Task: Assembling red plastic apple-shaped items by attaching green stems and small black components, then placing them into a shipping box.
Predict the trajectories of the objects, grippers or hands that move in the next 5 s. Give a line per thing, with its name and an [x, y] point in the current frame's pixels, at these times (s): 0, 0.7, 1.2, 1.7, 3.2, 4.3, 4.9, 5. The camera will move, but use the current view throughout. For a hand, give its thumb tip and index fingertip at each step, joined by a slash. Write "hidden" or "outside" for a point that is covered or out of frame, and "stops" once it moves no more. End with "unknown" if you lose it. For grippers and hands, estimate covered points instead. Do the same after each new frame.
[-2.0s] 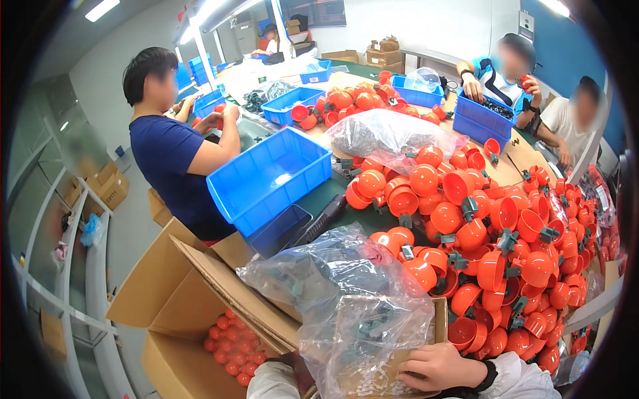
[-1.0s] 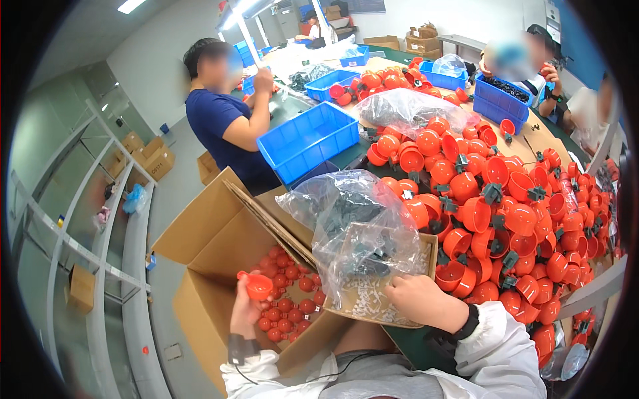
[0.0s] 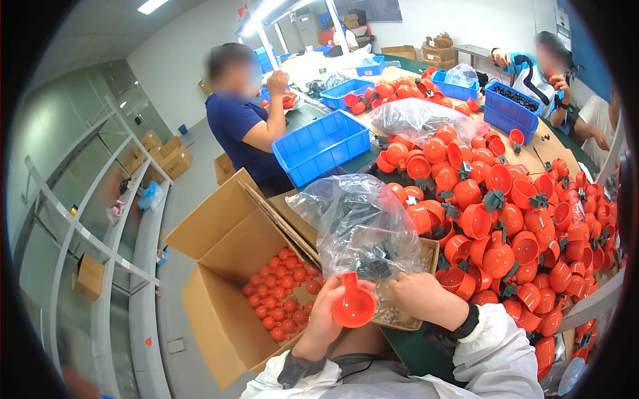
red plastic cup: [353, 306] [365, 287] [366, 288] [379, 297] [382, 297] [384, 299] [366, 306] [366, 306]
left hand: [340, 286]/[355, 276] [354, 268]/[362, 264] [357, 270]/[365, 265] [375, 279]/[380, 275] [379, 278]/[385, 275] [387, 281]/[388, 279] [368, 281]/[373, 284] [369, 281]/[374, 284]
right hand: [403, 298]/[400, 291] [397, 295]/[395, 287] [392, 291]/[392, 286] [392, 274]/[392, 270] [390, 277]/[391, 267] [390, 277]/[388, 269] [417, 289]/[417, 283] [419, 288]/[417, 283]

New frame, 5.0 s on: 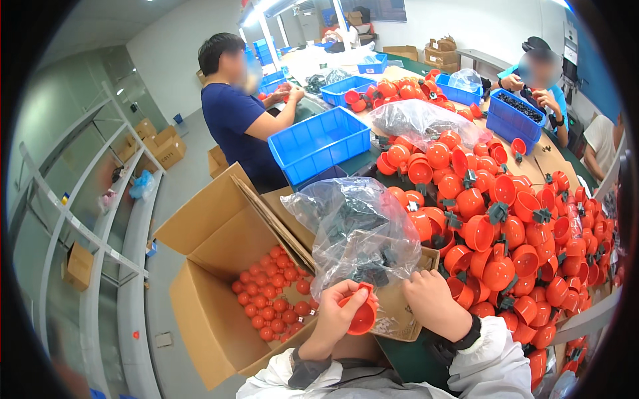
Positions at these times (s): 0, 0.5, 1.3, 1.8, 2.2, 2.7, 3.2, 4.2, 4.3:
red plastic cup: [360, 315] [363, 319] [358, 332] [363, 327] [362, 323] [365, 323] stops
left hand: [364, 290]/[370, 293] [369, 294]/[375, 280] [368, 306]/[383, 288] [372, 304]/[389, 289] [369, 297]/[382, 282] [369, 299]/[385, 282] [367, 298]/[386, 284] [369, 300]/[389, 289] [369, 300]/[390, 289]
right hand: [414, 297]/[413, 291] [398, 300]/[399, 291] [389, 294]/[390, 286] [391, 291]/[393, 285] [395, 285]/[393, 273] [395, 286]/[391, 276] [398, 281]/[396, 275] [396, 286]/[392, 277] [395, 287]/[392, 278]

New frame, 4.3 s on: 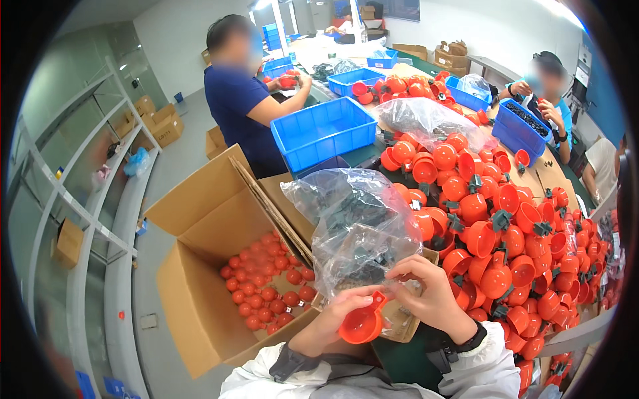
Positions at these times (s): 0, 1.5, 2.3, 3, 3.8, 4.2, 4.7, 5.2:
left hand: [367, 298]/[387, 287] [370, 301]/[386, 284] [380, 295]/[389, 296] [370, 288]/[382, 296] [366, 287]/[379, 293] [372, 297]/[375, 305] [365, 313]/[373, 289] [365, 312]/[375, 289]
right hand: [394, 286]/[392, 276] [395, 283]/[391, 276] [392, 285]/[392, 276] [389, 291]/[388, 280] [392, 298]/[385, 288] [393, 293]/[389, 284] [386, 308]/[382, 297] [389, 306]/[387, 295]

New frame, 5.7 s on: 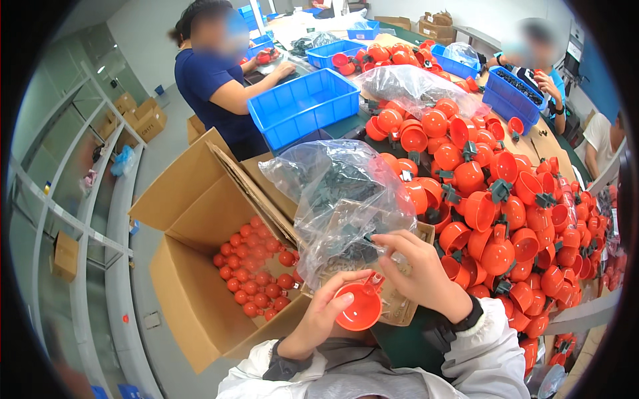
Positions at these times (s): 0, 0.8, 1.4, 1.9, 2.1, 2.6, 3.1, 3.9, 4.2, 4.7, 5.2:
red plastic cup: [358, 306] [360, 297] [370, 305] [372, 304] [373, 304] [370, 303] [351, 301] [337, 302] [372, 241] [437, 166] [437, 166]
dark green plastic stem clip: hidden [403, 241] [403, 263] [400, 271] [402, 271] [392, 275] hidden hidden hidden [455, 184] [455, 184]
right hand: [385, 261]/[380, 238] [391, 259]/[397, 233] [402, 281]/[389, 255] [398, 287]/[383, 260] [401, 287]/[386, 261] [392, 288]/[375, 265] [382, 307]/[366, 288] [381, 322]/[365, 298] [422, 264]/[415, 245] [394, 289]/[391, 278] [391, 283]/[388, 276]

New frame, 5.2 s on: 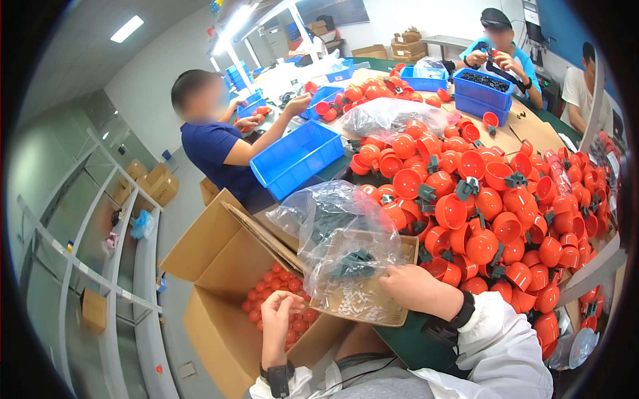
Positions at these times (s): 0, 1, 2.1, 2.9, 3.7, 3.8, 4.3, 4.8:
red plastic cup: hidden hidden [284, 296] [299, 309] [351, 300] stops
left hand: [289, 296]/[295, 297] [296, 308]/[291, 307] [289, 300]/[281, 298] [307, 316]/[298, 292] [338, 285]/[365, 280] [340, 283]/[367, 276] [338, 283]/[363, 273] [336, 285]/[362, 269]
right hand: [393, 291]/[389, 286] [389, 298]/[384, 292] [387, 286]/[386, 280] [378, 283]/[371, 278] [369, 284]/[365, 273] [370, 282]/[367, 271] [371, 274]/[372, 269] [375, 276]/[377, 277]

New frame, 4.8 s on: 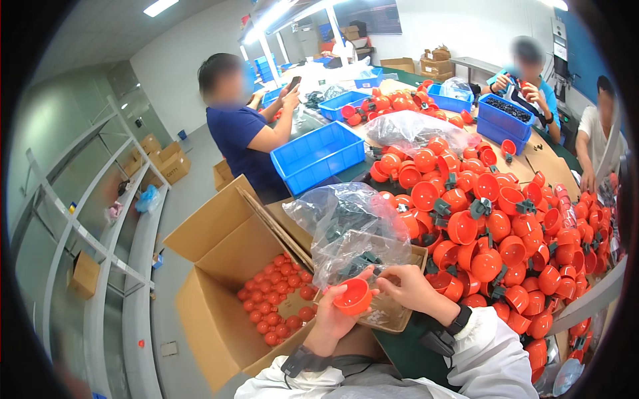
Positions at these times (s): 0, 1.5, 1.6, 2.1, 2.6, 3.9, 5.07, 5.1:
red plastic cup: [352, 297] [349, 298] [345, 299] [342, 298] [337, 296] [342, 292] [371, 309] [370, 309]
left hand: [341, 285]/[367, 273] [338, 290]/[362, 279] [332, 290]/[358, 280] [331, 288]/[353, 280] [324, 287]/[345, 277] [325, 288]/[348, 276] [355, 289]/[368, 284] [356, 289]/[368, 284]
right hand: [379, 282]/[380, 283] [377, 286]/[374, 286] [371, 292]/[369, 286] [369, 287]/[372, 288] [375, 287]/[373, 280] [388, 291]/[384, 285] [384, 280]/[382, 278] [384, 279]/[383, 278]

